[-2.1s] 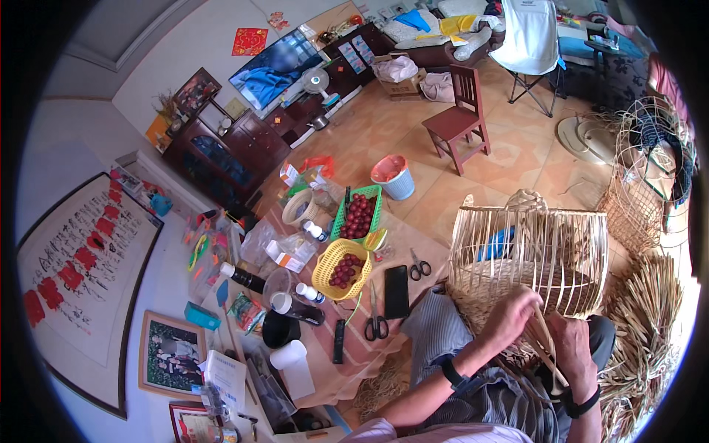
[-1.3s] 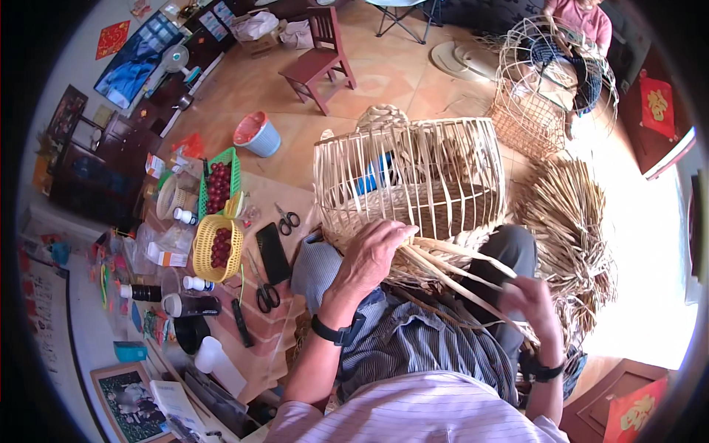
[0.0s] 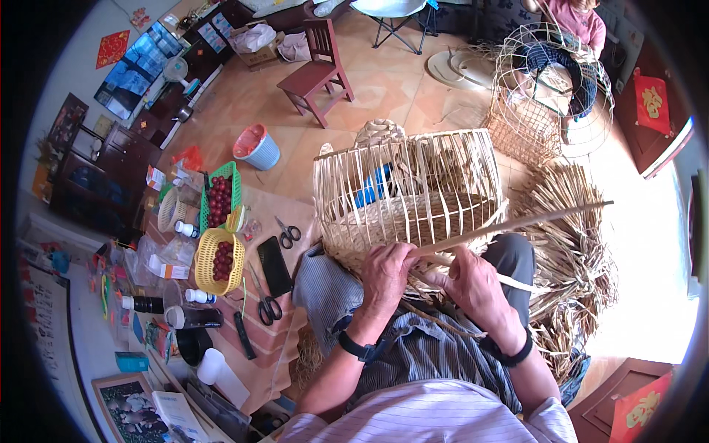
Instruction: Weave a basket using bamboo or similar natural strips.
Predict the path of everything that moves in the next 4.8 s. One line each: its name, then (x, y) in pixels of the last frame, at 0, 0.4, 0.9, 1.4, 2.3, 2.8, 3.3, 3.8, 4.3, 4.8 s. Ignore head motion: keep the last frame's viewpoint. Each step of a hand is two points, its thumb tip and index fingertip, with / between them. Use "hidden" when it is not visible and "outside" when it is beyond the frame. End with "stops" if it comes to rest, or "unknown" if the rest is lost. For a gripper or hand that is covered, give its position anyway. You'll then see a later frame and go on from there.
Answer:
straw weaving strips: (465, 244) (449, 178) (376, 213) (409, 224) (432, 233) (444, 229) (444, 262) (465, 258) (478, 272) (495, 211)
left hand: (415, 256)/(412, 250) (409, 264)/(411, 238) (418, 267)/(413, 252) (418, 259)/(417, 246) (416, 265)/(419, 249) (415, 261)/(417, 245) (412, 259)/(419, 250) (404, 260)/(419, 248) (427, 268)/(427, 245) (432, 265)/(429, 231)
right hand: (432, 271)/(446, 256) (421, 231)/(423, 221) (403, 238)/(409, 232) (426, 238)/(423, 236) (473, 231)/(474, 227) (484, 208)/(489, 209) (471, 268)/(477, 267) (533, 245)/(522, 242) (533, 296)/(518, 315) (462, 210)/(452, 211)

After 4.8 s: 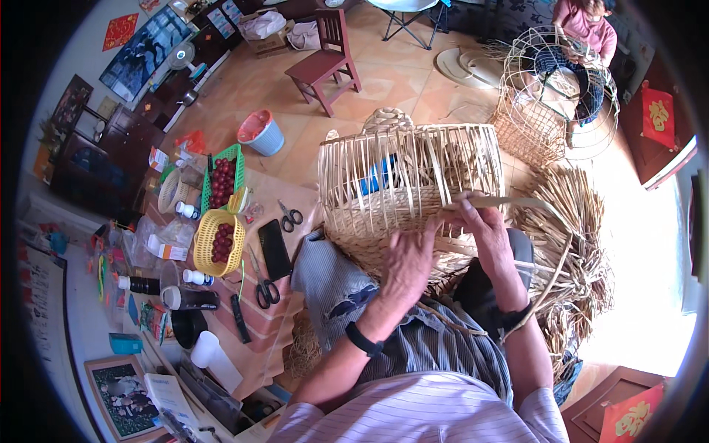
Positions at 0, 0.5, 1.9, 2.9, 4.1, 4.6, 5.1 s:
straw weaving strips: (498, 204) (458, 262) (462, 253) (481, 252) (487, 190) (523, 220) (435, 224)
left hand: (433, 255)/(432, 220) (435, 250)/(428, 230) (417, 238)/(425, 227) (433, 249)/(442, 235) (444, 256)/(443, 222) (444, 259)/(432, 232) (443, 255)/(439, 240)
right hand: (466, 200)/(456, 201) (440, 237)/(443, 231) (483, 279)/(488, 268) (530, 273)/(532, 254) (466, 199)/(463, 198) (458, 224)/(458, 215) (450, 227)/(453, 219)

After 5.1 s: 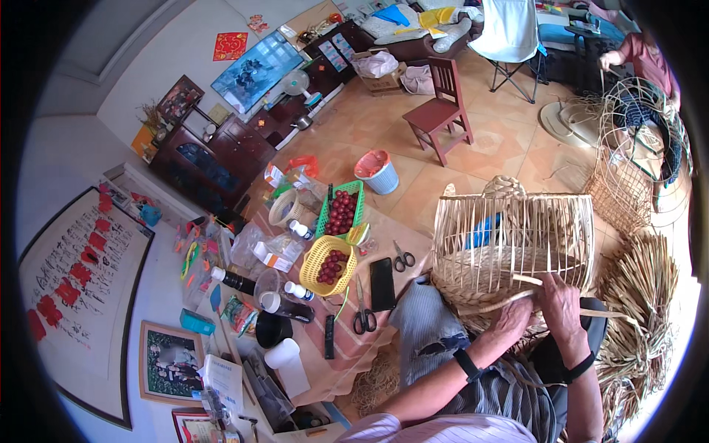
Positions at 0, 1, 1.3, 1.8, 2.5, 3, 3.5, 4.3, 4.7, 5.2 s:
straw weaving strips: (530, 286) (556, 285) (549, 316) (552, 302) (533, 295) (527, 307) (518, 324) (540, 282) (512, 282) (511, 292)
left hand: (530, 316)/(529, 301) (535, 315)/(535, 295) (533, 317)/(535, 306) (533, 320)/(533, 306) (502, 312)/(503, 288) (480, 288)/(494, 278) (498, 292)/(508, 287) (502, 302)/(508, 283) (510, 313)/(507, 289) (513, 311)/(511, 290)
right hand: (542, 290)/(545, 283) (586, 273)/(592, 278) (555, 333)/(564, 330) (567, 291)/(567, 295) (570, 273)/(559, 281) (573, 306)/(554, 307) (529, 344)/(522, 344) (547, 291)/(542, 276) (513, 270)/(511, 261) (517, 291)/(517, 284)

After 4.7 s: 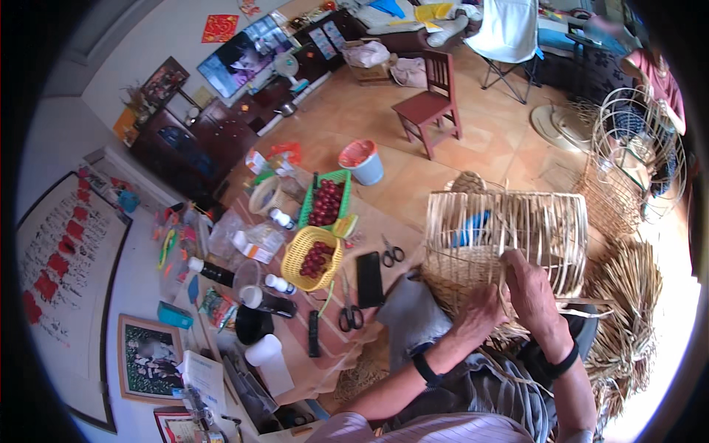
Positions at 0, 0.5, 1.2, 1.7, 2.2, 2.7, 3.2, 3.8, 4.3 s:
straw weaving strips: (510, 282) (504, 292) (530, 295) (524, 314) (544, 312) (540, 319) (538, 312) (552, 260) (516, 282)
left hand: (502, 312)/(500, 288) (505, 311)/(503, 290) (504, 293)/(501, 289) (492, 290)/(499, 285) (506, 294)/(515, 287) (505, 295)/(514, 287) (508, 305)/(515, 290) (506, 305)/(514, 277) (509, 304)/(514, 290)
right hand: (511, 271)/(509, 261) (510, 291)/(511, 284) (532, 291)/(542, 288) (540, 329)/(545, 325) (594, 314)/(587, 318) (595, 334)/(575, 329) (564, 321)/(545, 323) (542, 260)/(539, 256) (523, 287)/(523, 280)

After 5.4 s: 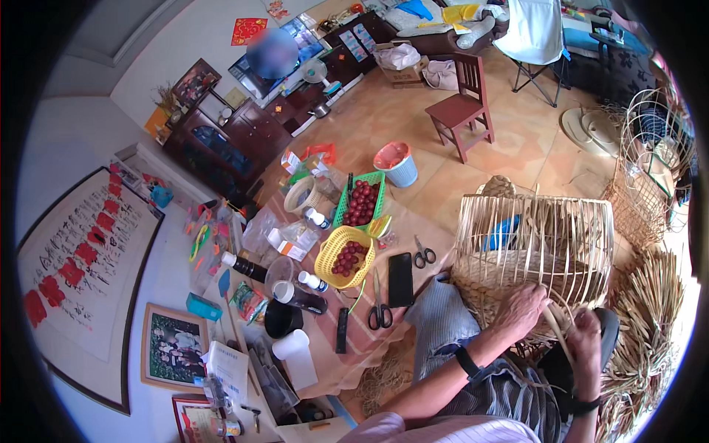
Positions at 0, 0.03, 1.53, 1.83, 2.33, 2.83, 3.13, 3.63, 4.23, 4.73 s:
straw weaving strips: (558, 321) (556, 327) (591, 297) (553, 315) (541, 307) (558, 326) (560, 291) (543, 308) (551, 317) (537, 319)
left hand: (539, 301)/(537, 296) (542, 301)/(538, 298) (545, 319)/(554, 286) (539, 314)/(546, 294) (539, 319)/(552, 296) (538, 325)/(555, 303) (538, 325)/(551, 305) (516, 322)/(529, 307) (505, 301)/(522, 285) (523, 295)/(533, 289)
right hand: (570, 315)/(573, 314) (568, 319)/(571, 322) (586, 273)/(577, 270) (565, 292)/(565, 285) (559, 296)/(561, 287) (568, 336)/(575, 335) (586, 287)/(591, 293) (569, 299)/(567, 310) (618, 316)/(605, 315) (530, 345)/(525, 356)

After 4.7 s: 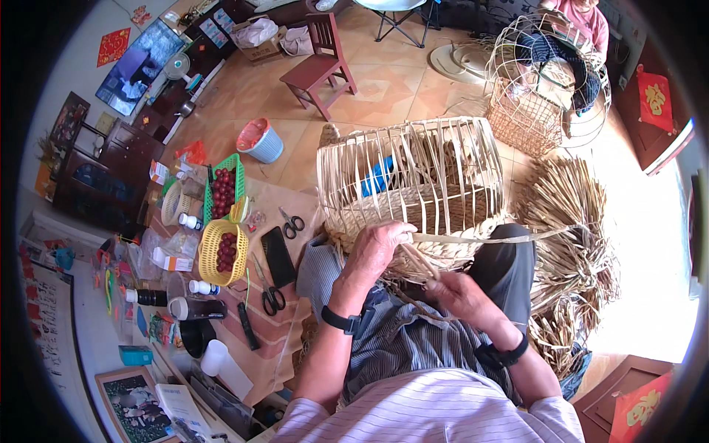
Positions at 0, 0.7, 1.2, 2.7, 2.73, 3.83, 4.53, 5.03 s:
straw weaving strips: (432, 255) (445, 239) (453, 205) (455, 229) (453, 234) (469, 264) stops
left hand: (404, 235)/(414, 226) (423, 247)/(423, 232) (430, 262)/(420, 219) (423, 238)/(418, 234) (422, 236)/(419, 232) (315, 242)/(318, 232) (310, 240)/(312, 232) (321, 244)/(322, 239)
right hand: (430, 286)/(432, 297) (439, 252)/(439, 240) (446, 198)/(444, 196) (470, 215)/(470, 212) (469, 225)/(469, 222) (530, 349)/(528, 351) (498, 357)/(508, 347) (524, 358)/(527, 354)

